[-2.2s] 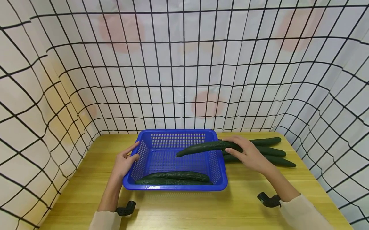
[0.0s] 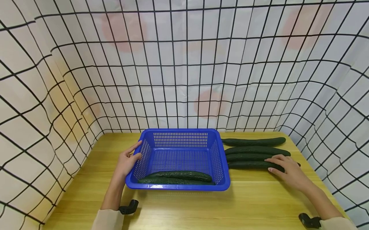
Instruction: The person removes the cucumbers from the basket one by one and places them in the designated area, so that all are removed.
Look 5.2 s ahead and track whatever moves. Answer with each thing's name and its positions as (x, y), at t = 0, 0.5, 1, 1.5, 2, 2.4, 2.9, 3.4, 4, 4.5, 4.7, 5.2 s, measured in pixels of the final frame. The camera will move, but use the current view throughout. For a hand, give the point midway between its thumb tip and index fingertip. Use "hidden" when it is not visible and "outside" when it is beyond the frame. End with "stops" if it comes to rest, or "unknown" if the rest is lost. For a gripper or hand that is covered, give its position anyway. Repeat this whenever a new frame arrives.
dark green cucumber: (179, 174) (179, 174) (179, 174) (179, 174) (179, 174) (179, 174) (179, 174) (179, 174) (180, 174) (182, 172) (183, 170) (182, 162)
right hand: (269, 165) (264, 156) (249, 149) (224, 148) (200, 152) (187, 158) (183, 167) (184, 175) (185, 175) (183, 172) (182, 172) (184, 163)

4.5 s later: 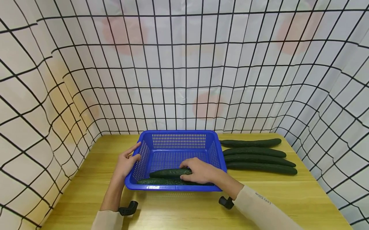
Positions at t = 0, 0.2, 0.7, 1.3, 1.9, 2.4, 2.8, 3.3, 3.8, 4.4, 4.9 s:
dark green cucumber: (180, 172) (181, 171) (181, 163) (188, 156) (224, 152) (247, 152) (258, 158) (260, 168) (259, 173) (259, 172) (260, 175)
right hand: (182, 173) (181, 172) (183, 163) (192, 157) (226, 151) (249, 153) (258, 158) (260, 169) (257, 173) (256, 172) (251, 163)

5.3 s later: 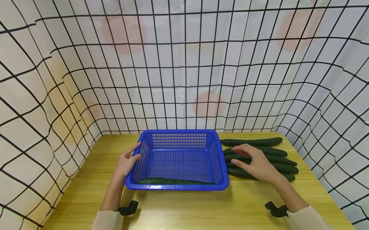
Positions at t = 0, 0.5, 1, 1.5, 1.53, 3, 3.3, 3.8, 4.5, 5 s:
dark green cucumber: (175, 182) (175, 182) (175, 182) (175, 182) (175, 182) (175, 181) (178, 179) (182, 173) (193, 159) (218, 154)
right hand: (235, 155) (212, 157) (194, 157) (180, 164) (179, 164) (180, 181) (179, 178) (176, 173) (189, 160) (211, 154)

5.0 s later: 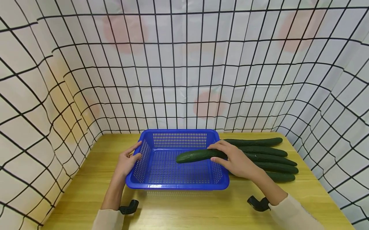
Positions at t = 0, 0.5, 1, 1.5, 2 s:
dark green cucumber: (219, 154) (243, 156) (264, 161) (272, 175) (271, 181)
right hand: (212, 154) (236, 154) (257, 160) (264, 173) (260, 180)

